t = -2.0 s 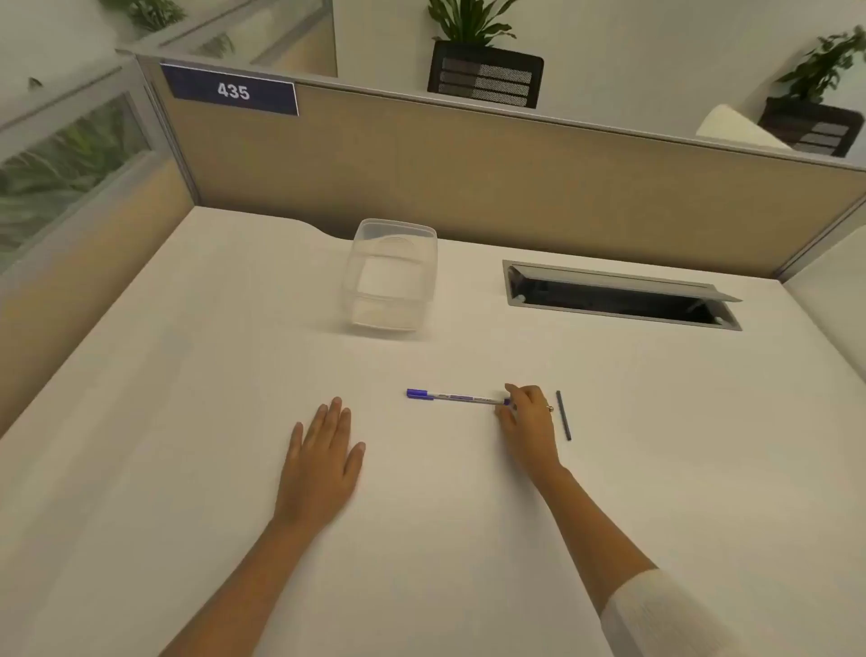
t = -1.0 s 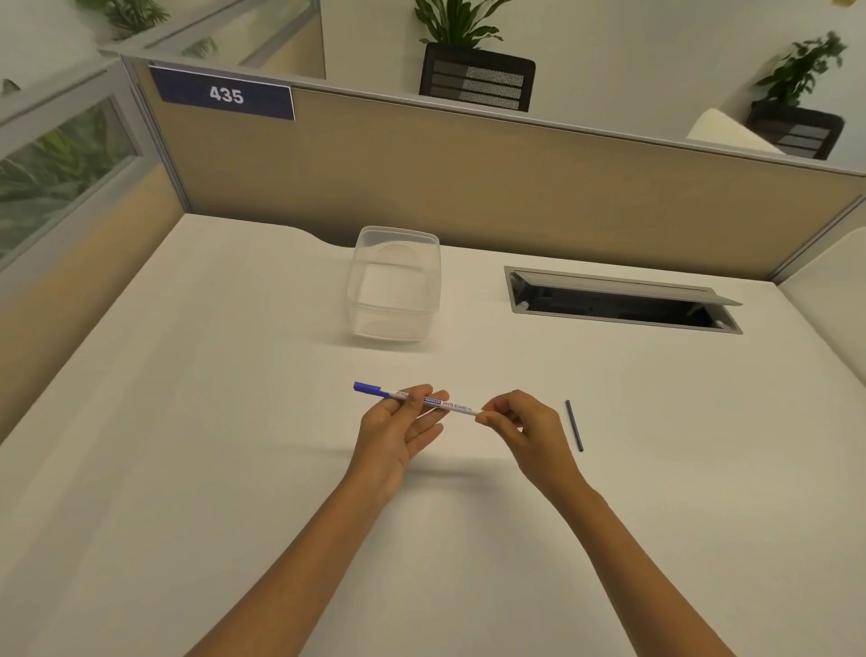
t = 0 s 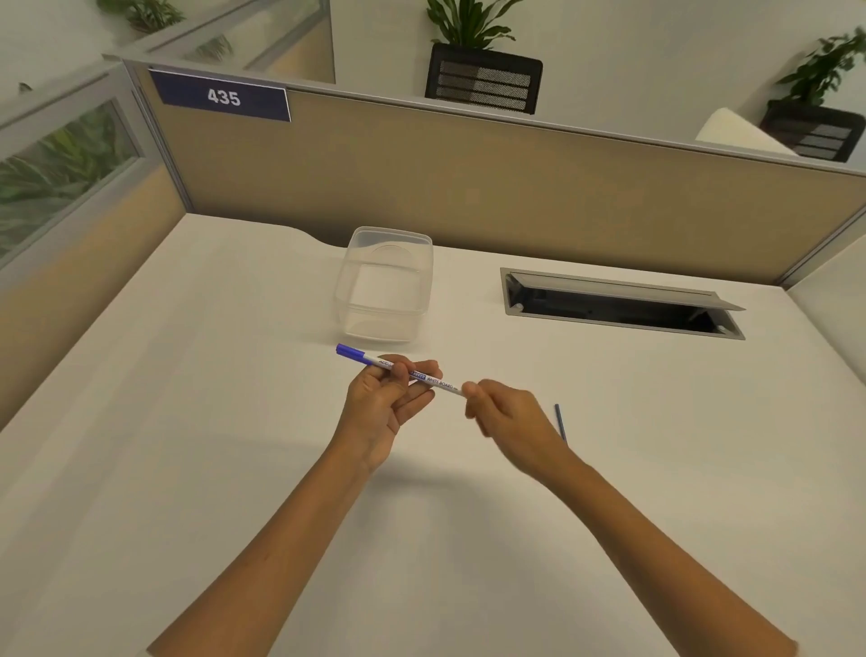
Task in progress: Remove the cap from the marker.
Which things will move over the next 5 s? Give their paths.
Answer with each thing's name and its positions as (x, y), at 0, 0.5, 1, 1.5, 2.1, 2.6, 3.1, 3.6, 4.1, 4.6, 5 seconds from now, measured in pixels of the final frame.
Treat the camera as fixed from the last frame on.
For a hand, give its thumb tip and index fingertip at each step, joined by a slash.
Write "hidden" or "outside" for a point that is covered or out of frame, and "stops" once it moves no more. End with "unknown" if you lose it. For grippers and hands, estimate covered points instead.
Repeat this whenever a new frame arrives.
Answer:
white and blue marker: (405, 371) (417, 371) (417, 370) (421, 369) (426, 375) (414, 379) (416, 381) (421, 384) (408, 375) (389, 383) (375, 415)
left hand: (407, 361)/(415, 368) (422, 362)/(431, 365) (422, 360)/(434, 361) (427, 360)/(438, 362) (429, 367)/(439, 367) (416, 371)/(423, 370) (416, 374)/(424, 371) (424, 376)/(434, 374) (410, 370)/(417, 368) (394, 377)/(400, 376) (384, 413)/(392, 403)
right hand: (467, 383)/(474, 418) (483, 379)/(503, 406) (482, 381)/(503, 401) (493, 375)/(512, 404) (499, 376)/(508, 416) (487, 396)/(488, 400) (486, 401)/(491, 400) (498, 379)/(497, 425) (511, 373)/(503, 423) (511, 382)/(503, 399) (502, 418)/(494, 410)

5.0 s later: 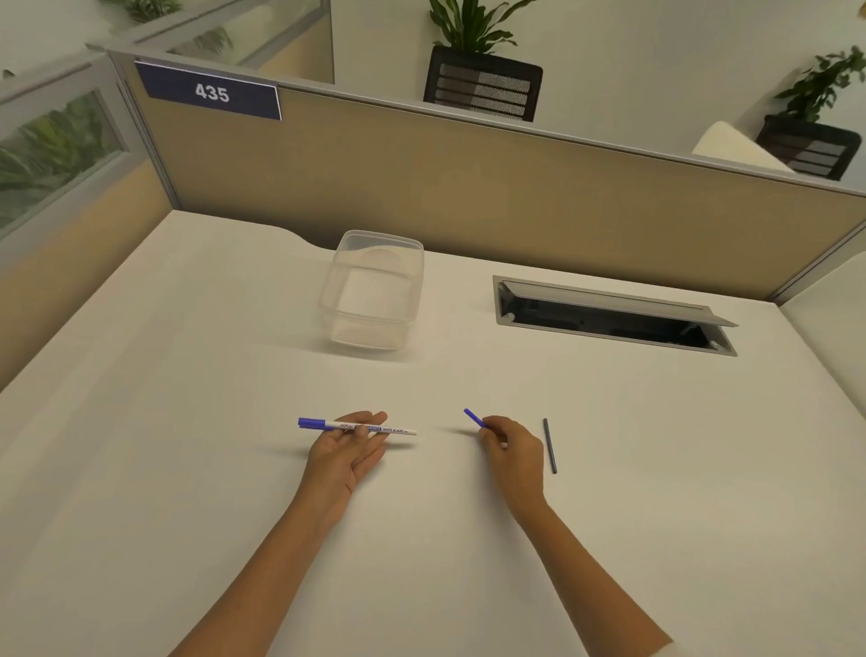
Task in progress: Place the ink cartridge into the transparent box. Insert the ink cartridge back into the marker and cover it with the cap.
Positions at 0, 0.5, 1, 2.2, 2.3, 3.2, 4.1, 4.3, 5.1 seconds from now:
white and blue marker: (357, 427) (402, 389) (418, 398) (317, 420) (315, 421) (289, 398) (296, 401) (297, 407) (307, 409)
thin dark blue ink cartridge: hidden hidden hidden (409, 437) (409, 438) (372, 290) (362, 297) stops
left hand: (366, 427)/(375, 416) (410, 396)/(418, 392) (417, 398)/(419, 400) (318, 414)/(327, 415) (318, 413)/(326, 415) (292, 402)/(297, 391) (300, 405)/(306, 395) (303, 408)/(307, 401) (310, 408)/(316, 405)
right hand: (488, 433)/(481, 424) (479, 434)/(475, 423) (478, 436)/(476, 424) (428, 443)/(422, 435) (419, 445)/(414, 441) (373, 291)/(378, 292) (443, 280)/(450, 294) (506, 352)/(515, 352) (548, 450)/(544, 457)

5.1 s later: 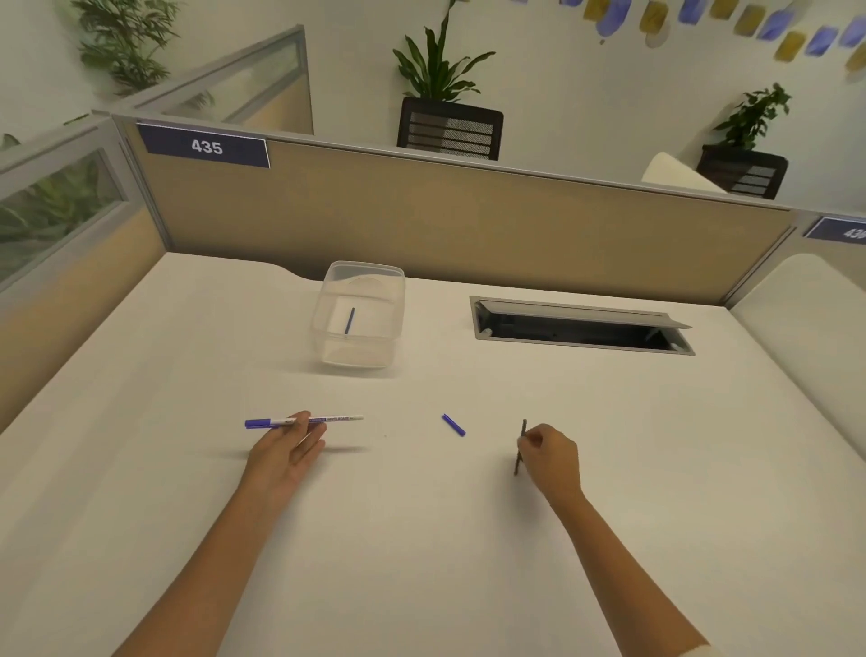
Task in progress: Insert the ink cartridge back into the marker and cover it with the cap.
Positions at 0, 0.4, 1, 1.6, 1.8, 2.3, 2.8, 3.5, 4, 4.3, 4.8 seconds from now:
white and blue marker: (304, 421) (379, 405) (391, 406) (349, 425) (349, 440) (349, 443) (369, 438) (377, 425) (376, 425) (379, 422) (385, 420)
small blue end cap: (453, 425) (453, 425) (453, 425) (453, 425) (453, 425) (454, 424) (437, 435) (446, 420) (449, 419) (452, 417) (457, 420)
thin dark blue ink cartridge: (520, 447) (475, 389) (478, 377) hidden hidden hidden hidden hidden hidden hidden hidden
left hand: (307, 419)/(313, 417) (377, 405)/(384, 399) (388, 407)/(395, 402) (354, 426)/(356, 416) (355, 442)/(357, 432) (353, 442)/(358, 435) (366, 439)/(374, 436) (375, 425)/(383, 421) (373, 424)/(382, 420) (377, 421)/(385, 417) (381, 417)/(392, 412)
right hand: (528, 446)/(525, 452) (482, 388)/(466, 384) (475, 373)/(481, 368) (470, 419)/(470, 409) (473, 434)/(471, 428) (466, 437)/(460, 437) (453, 438)/(442, 438) (463, 423)/(449, 423) (468, 417)/(459, 417) (469, 417)/(458, 416) (467, 405)/(457, 432)

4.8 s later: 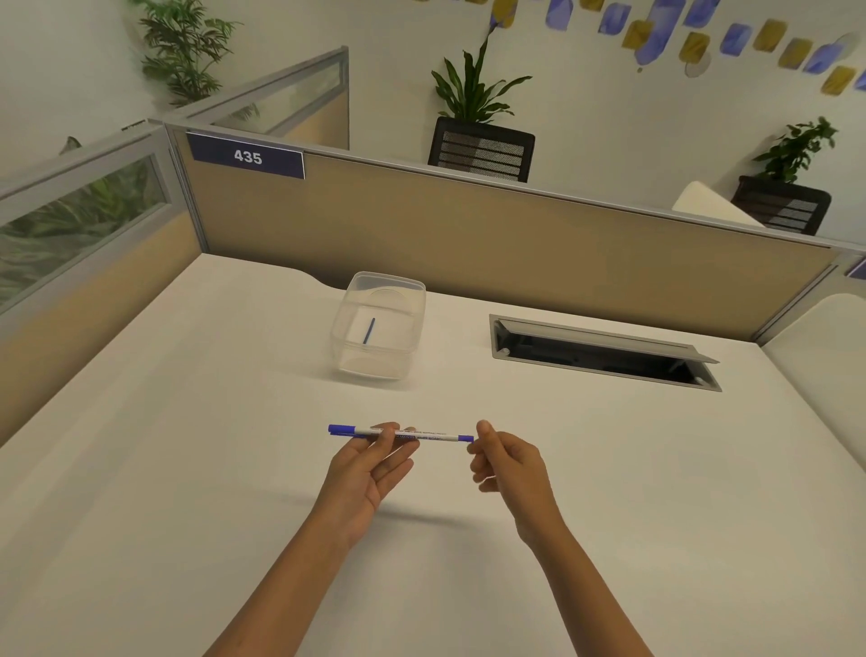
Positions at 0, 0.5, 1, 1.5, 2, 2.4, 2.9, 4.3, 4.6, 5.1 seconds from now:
white and blue marker: (395, 433) (400, 431) (398, 414) (398, 413) (407, 412) (400, 393) (403, 399) (442, 424) (436, 434) (435, 443)
small blue end cap: (467, 439) (468, 434) (470, 430) hidden hidden hidden hidden (499, 429) (495, 435) (489, 444)
left hand: (392, 430)/(402, 426) (398, 424)/(406, 422) (395, 409)/(403, 408) (395, 407)/(404, 404) (405, 403)/(416, 402) (400, 387)/(409, 384) (403, 393)/(413, 390) (387, 414)/(397, 418) (389, 431)/(392, 421) (389, 438)/(393, 435)
right hand: (478, 425)/(466, 452) (471, 435)/(466, 451) (474, 419)/(461, 444) (473, 426)/(467, 432) (483, 417)/(478, 430) (476, 414)/(471, 419) (479, 416)/(472, 424) (500, 434)/(497, 427) (492, 444)/(490, 435) (485, 452)/(480, 446)

